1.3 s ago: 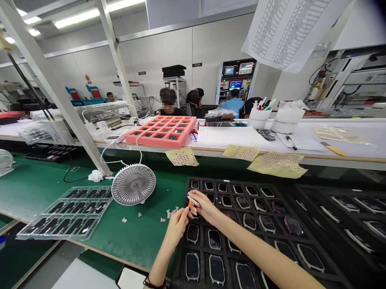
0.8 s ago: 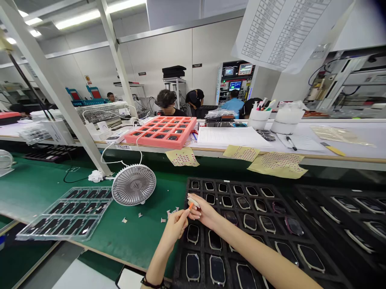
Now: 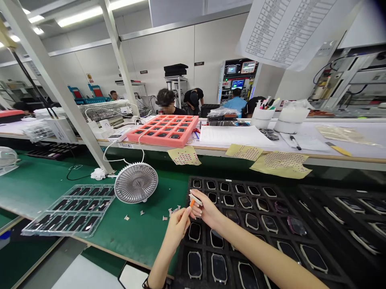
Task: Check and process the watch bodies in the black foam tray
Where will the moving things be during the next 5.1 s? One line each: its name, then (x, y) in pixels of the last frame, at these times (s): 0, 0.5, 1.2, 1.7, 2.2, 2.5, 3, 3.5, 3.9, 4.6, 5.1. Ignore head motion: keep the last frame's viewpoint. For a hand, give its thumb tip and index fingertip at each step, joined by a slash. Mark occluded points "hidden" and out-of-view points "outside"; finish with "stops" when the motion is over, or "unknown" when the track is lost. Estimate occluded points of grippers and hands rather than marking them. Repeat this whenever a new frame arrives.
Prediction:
orange stick tool: (191, 206) (192, 203) (172, 208) (171, 212) (175, 214) (175, 214) (176, 216) (187, 214) (195, 213) (196, 216) (189, 211)
silver watch body: (196, 200) (197, 199) (198, 188) (196, 195) stops
left hand: (192, 207)/(194, 219) (193, 204)/(195, 216) (179, 206)/(176, 218) (176, 211)/(175, 218) (179, 212)/(179, 221) (179, 213)/(180, 222) (181, 215)/(182, 223) (187, 215)/(189, 224) (195, 216)/(197, 229) (196, 217)/(200, 230) (196, 213)/(192, 223)
right hand: (191, 191)/(194, 197) (192, 189)/(198, 202) (195, 188)/(195, 187) (198, 205)/(194, 204) (196, 208)/(195, 208) (196, 208)/(197, 208) (195, 210)/(195, 210) (195, 200)/(193, 201) (194, 195)/(194, 202) (192, 199)/(188, 199) (187, 202)/(188, 203)

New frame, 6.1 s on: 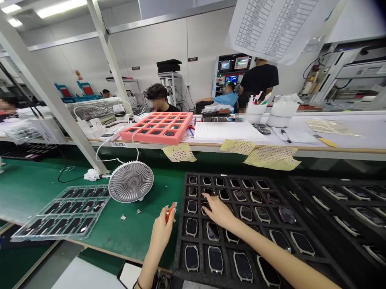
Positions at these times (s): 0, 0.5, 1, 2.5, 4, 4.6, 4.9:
orange stick tool: (169, 213) (192, 212) (191, 215) (201, 215) (167, 208) (167, 213) (182, 211)
silver watch body: (206, 209) (205, 207) (205, 204) (207, 211) (213, 200) (210, 208) (210, 208)
left hand: (174, 210)/(174, 216) (193, 214)/(194, 224) (192, 217)/(193, 227) (201, 215)/(204, 229) (178, 206)/(176, 218) (171, 211)/(171, 221) (182, 211)/(184, 222)
right hand: (206, 206)/(203, 195) (203, 205)/(199, 200) (201, 208)/(199, 200) (200, 200)/(201, 203) (209, 192)/(207, 194) (226, 205)/(222, 200) (219, 206)/(217, 204)

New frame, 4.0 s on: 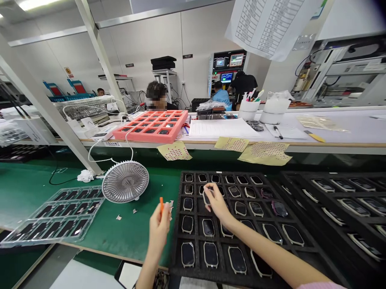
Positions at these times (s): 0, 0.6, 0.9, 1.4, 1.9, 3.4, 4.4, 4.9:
orange stick tool: (162, 207) (162, 211) (177, 210) (209, 213) (209, 213) (162, 209) (221, 216) (222, 215)
purple watch body: (222, 206) (222, 206) (219, 203) (214, 211) (214, 211) (221, 206) stops
silver watch body: (241, 208) (241, 208) (241, 208) (241, 208) (241, 208) (237, 206) (226, 212) (227, 212)
left hand: (173, 204)/(170, 216) (166, 209)/(166, 220) (177, 209)/(179, 220) (207, 216)/(209, 226) (207, 216)/(208, 228) (167, 208)/(166, 214) (220, 218)/(222, 232) (220, 218)/(222, 234)
right hand: (203, 189)/(202, 192) (221, 201)/(217, 197) (214, 202)/(212, 200) (209, 199)/(209, 204) (209, 198)/(210, 203) (238, 205)/(236, 197) (221, 198)/(219, 202) (221, 199)/(222, 207)

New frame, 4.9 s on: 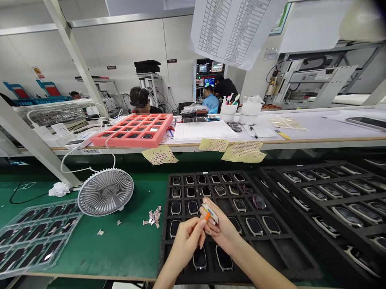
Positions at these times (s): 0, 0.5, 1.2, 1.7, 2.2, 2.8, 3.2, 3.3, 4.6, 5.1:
orange stick tool: (207, 217) (194, 219) (143, 210) (133, 225) stops
silver watch body: (211, 213) (205, 214) (225, 207) stops
stack of silver watch bodies: hidden hidden hidden (176, 230) (197, 228) (218, 226) (221, 225) (228, 223) (250, 234) (220, 228)
left hand: (205, 220)/(209, 236) (202, 217)/(201, 229) (144, 212)/(146, 216) (174, 238)/(182, 226) (195, 238)/(201, 222) (213, 232)/(221, 222) (227, 238)/(226, 220) (235, 236)/(229, 216) (238, 224)/(247, 233) (220, 234)/(226, 220)
right hand: (205, 201)/(207, 208) (202, 206)/(200, 205) (223, 202)/(222, 203) (231, 218)/(228, 211) (244, 230)/(239, 223) (257, 229)/(250, 226) (256, 231)/(248, 227) (252, 237)/(245, 228) (256, 240)/(258, 226) (266, 235)/(263, 216)

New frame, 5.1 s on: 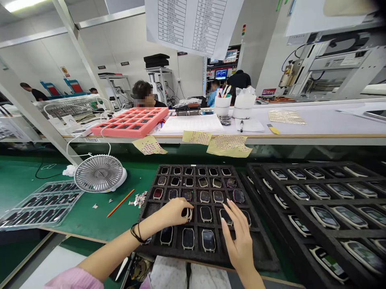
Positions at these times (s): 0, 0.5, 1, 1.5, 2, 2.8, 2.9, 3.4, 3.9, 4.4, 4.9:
stack of silver watch bodies: (188, 214) (200, 205) (205, 214) (168, 214) (166, 212) (154, 216) (153, 219) (154, 224) (155, 233) (164, 219) (162, 216)
left hand: (186, 218)/(196, 207) (200, 215)/(206, 203) (206, 222)/(209, 208) (160, 217)/(163, 203) (140, 206)/(142, 207) (140, 226)/(141, 228) (137, 228)/(139, 232) (138, 238)/(143, 237) (144, 241)/(145, 228) (143, 200)/(146, 200) (142, 206)/(144, 205)
right hand: (223, 223)/(223, 206) (226, 223)/(222, 210) (215, 219)/(216, 206) (172, 208)/(167, 201) (169, 203)/(162, 199) (157, 206)/(147, 207) (156, 207)/(145, 208) (154, 212)/(144, 217) (152, 221)/(150, 214) (163, 208)/(164, 201) (163, 207)/(163, 197)

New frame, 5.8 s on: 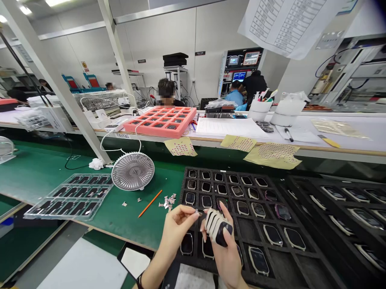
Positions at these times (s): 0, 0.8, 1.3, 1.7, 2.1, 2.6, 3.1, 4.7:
left hand: (196, 213)/(194, 212) (211, 221)/(213, 219) (211, 222)/(214, 219) (209, 221)/(212, 222) (206, 222)/(212, 224) (204, 238)/(212, 226) (170, 210)/(170, 208) (210, 227)/(215, 216)
right hand: (223, 224)/(221, 205) (224, 243)/(230, 215) (223, 241)/(230, 215) (220, 244)/(228, 218) (220, 240)/(228, 215) (217, 236)/(222, 212) unknown

